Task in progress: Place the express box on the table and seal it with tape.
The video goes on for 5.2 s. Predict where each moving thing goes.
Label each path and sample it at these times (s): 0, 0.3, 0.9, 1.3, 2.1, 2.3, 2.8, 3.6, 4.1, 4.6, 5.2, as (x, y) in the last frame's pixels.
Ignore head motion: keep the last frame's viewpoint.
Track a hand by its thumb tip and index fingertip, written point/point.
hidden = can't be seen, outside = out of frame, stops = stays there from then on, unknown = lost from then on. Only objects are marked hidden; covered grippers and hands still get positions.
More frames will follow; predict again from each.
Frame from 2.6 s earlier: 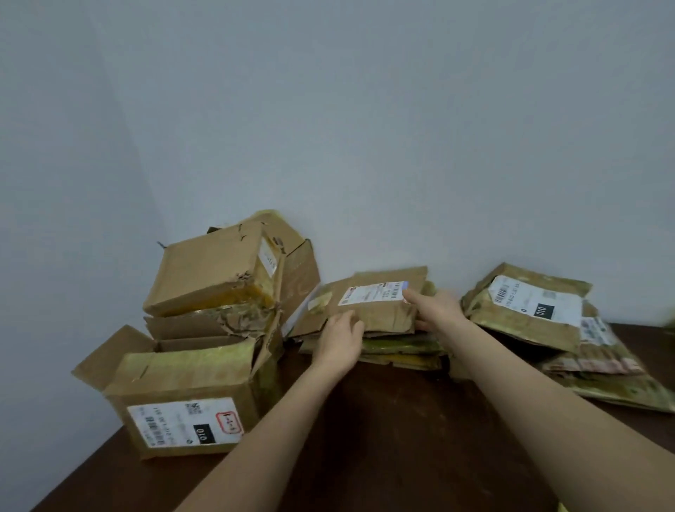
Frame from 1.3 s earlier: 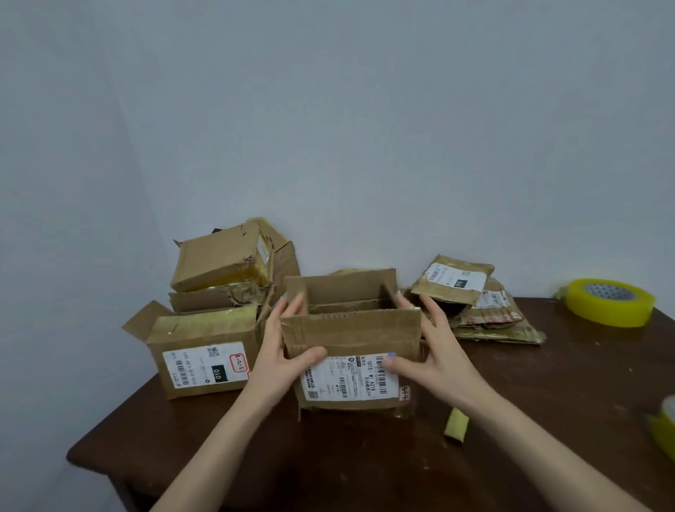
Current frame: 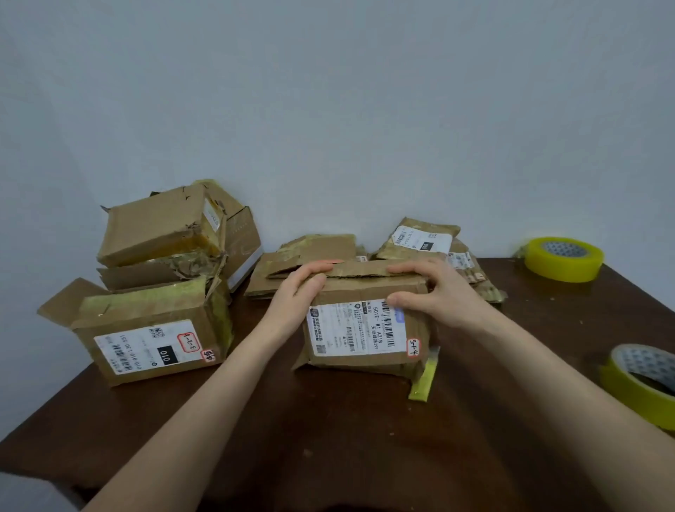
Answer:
cardboard box with white and blue label: (364, 320) (367, 273) (363, 324) (342, 332) (362, 343) (362, 341) (372, 340) (375, 339) (366, 337) (366, 338) (373, 339)
thin yellow tape roll: (643, 384) (643, 384) (643, 384) (643, 384) (643, 384) (643, 384) (643, 384) (502, 284) (389, 272) (373, 265) (390, 276)
left hand: (323, 273)/(335, 266) (296, 286)/(289, 294) (307, 376)/(304, 392) (362, 336)/(361, 269) (372, 328)/(366, 281) (372, 329)/(374, 283) (378, 329)/(377, 280) (380, 333)/(381, 282) (350, 237)/(355, 261) (323, 254)/(323, 273) (319, 294)/(319, 315)
right hand: (384, 300)/(384, 270) (404, 251)/(411, 235) (384, 307)/(388, 275) (364, 330)/(361, 290) (372, 320)/(373, 285) (376, 316)/(378, 287) (402, 292)/(407, 271) (492, 256)/(483, 233) (363, 237)/(358, 231) (363, 256)/(371, 235) (350, 267)/(351, 241)

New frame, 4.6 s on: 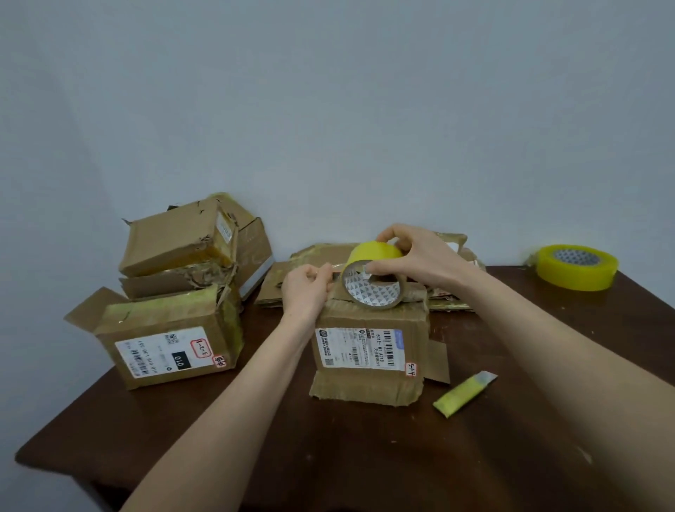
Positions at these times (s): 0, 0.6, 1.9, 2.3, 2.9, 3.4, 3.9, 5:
cardboard box with white and blue label: (369, 346) (377, 347) (385, 349) (385, 346) (383, 347) (382, 342) (376, 337) (371, 334)
thin yellow tape roll: (373, 276) (390, 286) (432, 284) (429, 279) (417, 281) (485, 301) (476, 330) (495, 349)
left hand: (328, 264)/(328, 283) (325, 303)/(325, 323) (411, 335)/(387, 282) (421, 345)/(409, 272) (408, 334)/(401, 294) (399, 330)/(399, 289) (444, 329)/(443, 284) (430, 333)/(433, 298)
right hand: (365, 266)/(373, 246) (353, 277)/(354, 252) (398, 263)/(407, 243) (412, 261)/(421, 251) (407, 263)/(417, 247) (465, 274)/(464, 266) (478, 320)/(480, 292) (473, 331)/(473, 307)

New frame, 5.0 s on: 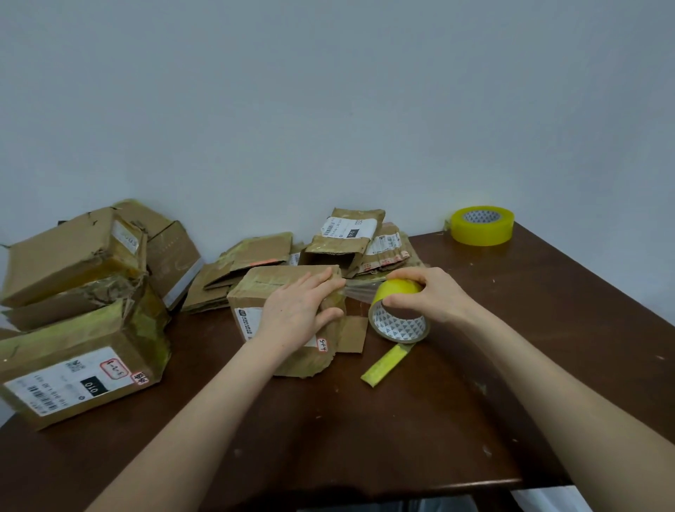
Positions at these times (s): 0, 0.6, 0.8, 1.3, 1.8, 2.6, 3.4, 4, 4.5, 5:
thin yellow tape roll: (400, 311) (386, 304) (389, 304) (387, 308) (409, 318) (403, 316) (401, 327) (400, 328) (396, 329) (401, 323)
yellow utility knife: (387, 363) (399, 352) (396, 358) (349, 249) (352, 281) (340, 288) (339, 299) (346, 300) (349, 296) (343, 297)
left hand: (344, 307)/(346, 274) (401, 356)/(385, 345) (392, 366)/(383, 346) (345, 254)/(338, 259) (350, 287)/(344, 290) (341, 294)/(342, 278) (342, 298)/(337, 298) (346, 300)/(342, 297) (347, 296)/(344, 288) (338, 306)/(335, 301)
right hand: (381, 299)/(382, 276) (366, 289)/(375, 263) (370, 290)/(378, 264) (372, 280)/(374, 270) (391, 306)/(387, 289) (385, 289)/(387, 290) (386, 289)/(384, 293) (386, 288)/(384, 296) (381, 292)/(381, 300) (379, 297)/(381, 294)

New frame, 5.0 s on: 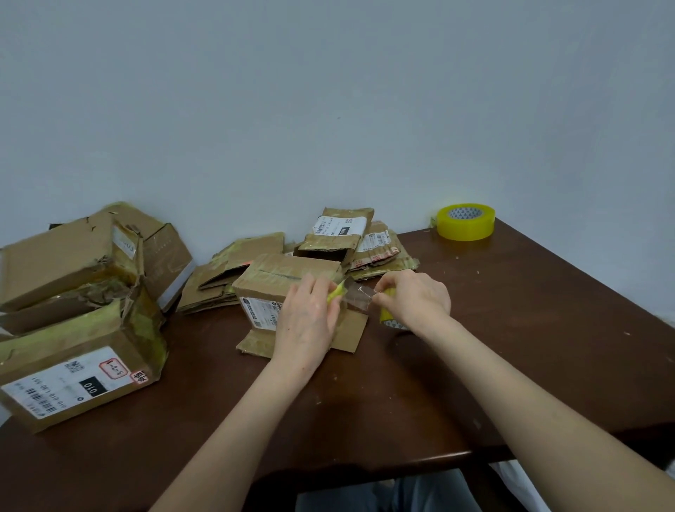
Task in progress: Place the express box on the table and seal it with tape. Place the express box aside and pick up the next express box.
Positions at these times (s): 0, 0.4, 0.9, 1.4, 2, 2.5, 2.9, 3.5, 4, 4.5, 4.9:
cardboard box with white and blue label: (283, 301) (282, 302) (276, 308) (279, 302) (279, 302) (279, 302) (279, 302) (276, 306) (279, 307) (229, 272) (175, 317)
thin yellow tape roll: (395, 309) (393, 310) (399, 289) (434, 270) (465, 261) (462, 263) (459, 280) (460, 312) stops
yellow utility knife: (337, 290) (339, 293) (355, 316) (370, 339) stops
left hand: (335, 297)/(332, 292) (338, 297)/(334, 295) (335, 305)/(333, 300) (392, 292)/(386, 285) (434, 242)/(440, 248) (439, 244)/(430, 253) (400, 230)/(394, 259) (254, 266)/(245, 269) (242, 264)/(244, 293) (193, 266)/(162, 244) (132, 335)/(109, 303)
right hand: (373, 288)/(375, 286) (376, 285)/(378, 290) (394, 261)/(391, 268) (422, 243)/(424, 250) (440, 247)/(466, 217) (435, 255)/(440, 239) (442, 275)/(444, 261) (288, 265)/(318, 244) (306, 264)/(315, 276) (271, 277)/(282, 250) (225, 316)/(242, 284)

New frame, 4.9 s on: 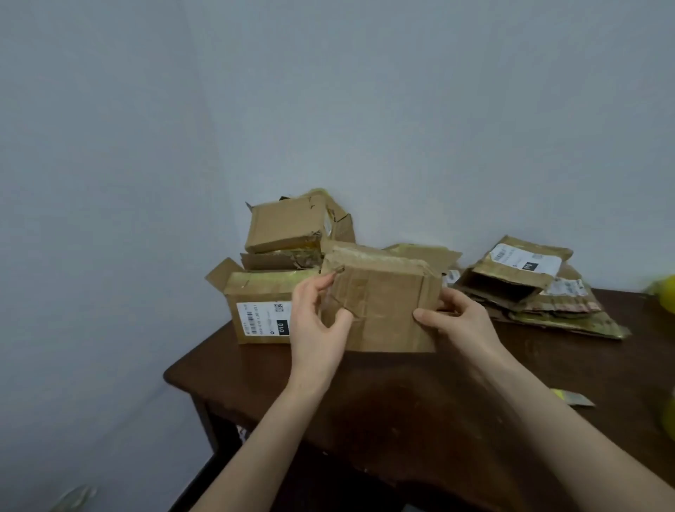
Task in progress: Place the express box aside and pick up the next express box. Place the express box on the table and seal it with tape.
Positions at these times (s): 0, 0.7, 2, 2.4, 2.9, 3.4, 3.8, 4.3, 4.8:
cardboard box with white and blue label: (380, 301) (270, 342) stops
small cardboard box with orange stripe: (420, 255) (420, 255) (449, 302) (443, 334) (441, 320) (457, 304) (454, 315) (462, 318) (453, 307)
left hand: (346, 303)/(342, 273) (270, 319)/(250, 268) (445, 277)/(390, 233) (430, 330)/(411, 279) (416, 273)/(417, 282) (421, 251)/(420, 260) (448, 316)/(441, 269) (447, 354)/(447, 292) (426, 264)/(400, 269)
right hand: (411, 314)/(426, 290) (359, 341)/(359, 315) (476, 330)/(483, 272) (464, 354)/(493, 286) (472, 316)/(488, 274) (492, 279)/(481, 295) (481, 341)/(494, 258) (484, 281)/(506, 287) (518, 298)/(506, 292)

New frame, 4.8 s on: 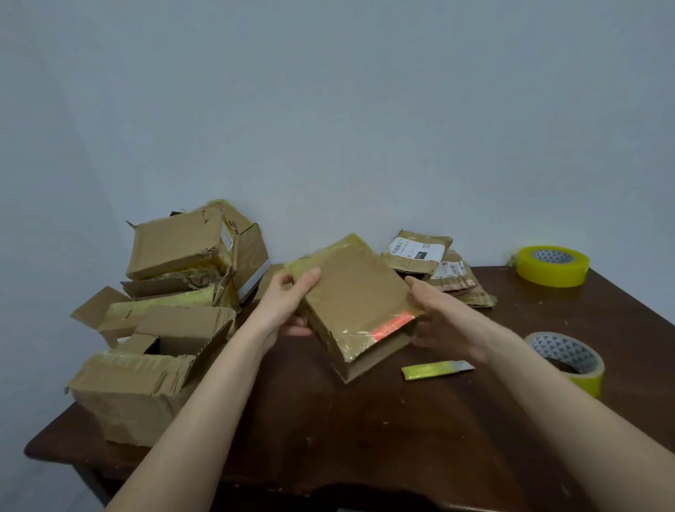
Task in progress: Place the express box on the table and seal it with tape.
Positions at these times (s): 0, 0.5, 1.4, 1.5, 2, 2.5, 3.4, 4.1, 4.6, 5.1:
small cardboard box with orange stripe: (353, 304) (370, 304) (357, 324) (360, 324) (370, 325) (372, 327) (385, 325) (384, 323) (383, 317) (407, 325)
thin yellow tape roll: (564, 361) (564, 361) (564, 361) (564, 361) (564, 361) (564, 361) (564, 361) (519, 361) (506, 358) (490, 324)
left hand: (320, 267)/(301, 274) (357, 344)/(343, 255) (331, 275)/(314, 255) (337, 281)/(339, 272) (343, 279)/(355, 274) (367, 289)/(371, 264) (381, 307)/(387, 274) (375, 306)/(380, 274) (370, 304)/(381, 270) (396, 316)/(406, 279)
right hand: (400, 287)/(397, 282) (415, 252)/(392, 291) (375, 290)/(389, 255) (372, 289)/(374, 260) (369, 300)/(374, 273) (372, 316)/(373, 272) (478, 296)/(479, 290) (508, 335)/(498, 330) (532, 368)/(489, 351) (498, 311)/(490, 305)

